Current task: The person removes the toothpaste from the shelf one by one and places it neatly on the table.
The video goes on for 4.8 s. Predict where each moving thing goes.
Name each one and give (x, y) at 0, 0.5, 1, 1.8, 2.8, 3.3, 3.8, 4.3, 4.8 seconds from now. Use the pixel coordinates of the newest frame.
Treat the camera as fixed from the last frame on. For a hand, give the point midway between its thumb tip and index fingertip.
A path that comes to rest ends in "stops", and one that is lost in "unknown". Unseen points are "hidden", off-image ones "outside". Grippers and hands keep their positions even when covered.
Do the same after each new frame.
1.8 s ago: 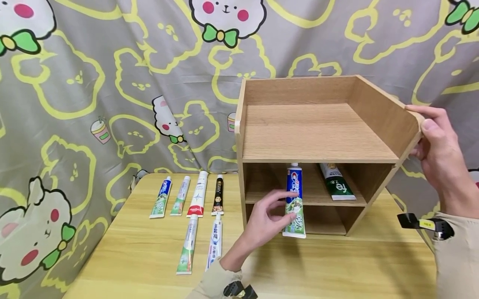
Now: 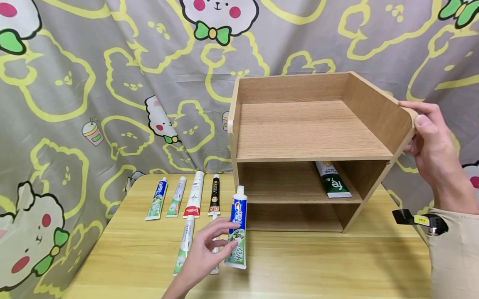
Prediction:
large blue and green Crest toothpaste tube: (237, 229) (216, 235) (189, 239) (171, 244) (162, 250) stops
left hand: (238, 236) (216, 240) (189, 239) (172, 240) (164, 248) (163, 248) (159, 238) (172, 226) (195, 224)

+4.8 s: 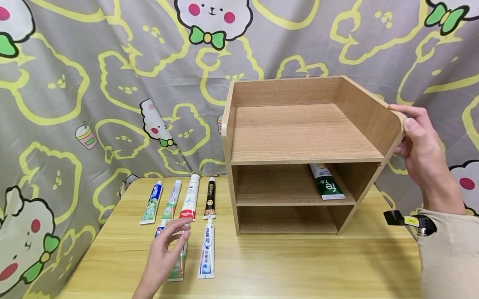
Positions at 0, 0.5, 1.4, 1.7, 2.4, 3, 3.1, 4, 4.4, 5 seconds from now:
left hand: (190, 227) (215, 225) (255, 217) (265, 211) (298, 199) (316, 187) (319, 185) (331, 174) stops

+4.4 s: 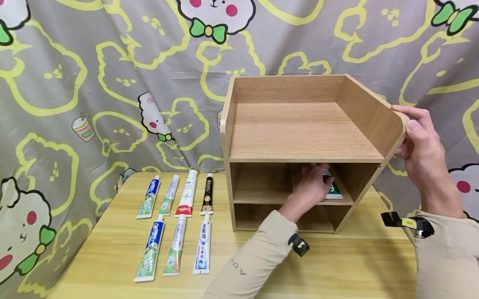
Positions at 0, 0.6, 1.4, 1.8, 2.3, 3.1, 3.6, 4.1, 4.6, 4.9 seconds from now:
white and dark green fe toothpaste tube: (327, 179) (325, 177) (324, 178) (323, 179) (322, 185) (323, 202) (322, 226) (310, 226) (290, 224) (281, 227)
left hand: (334, 173) (332, 175) (328, 176) (326, 178) (324, 186) (319, 205) (319, 229) (310, 230) (290, 227) (280, 230)

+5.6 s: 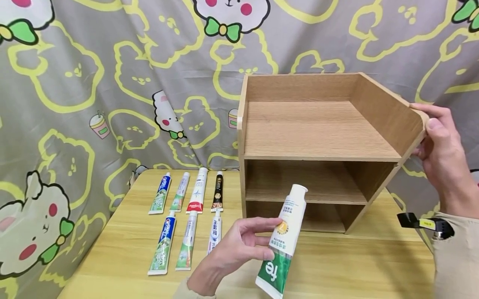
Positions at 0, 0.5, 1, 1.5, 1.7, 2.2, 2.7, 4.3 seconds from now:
white and dark green fe toothpaste tube: (284, 240) (269, 242) (249, 241) (220, 234) (208, 232) (187, 230) (161, 230) (144, 246)
left hand: (279, 239) (266, 245) (247, 246) (217, 239) (205, 237) (183, 233) (158, 233) (143, 246)

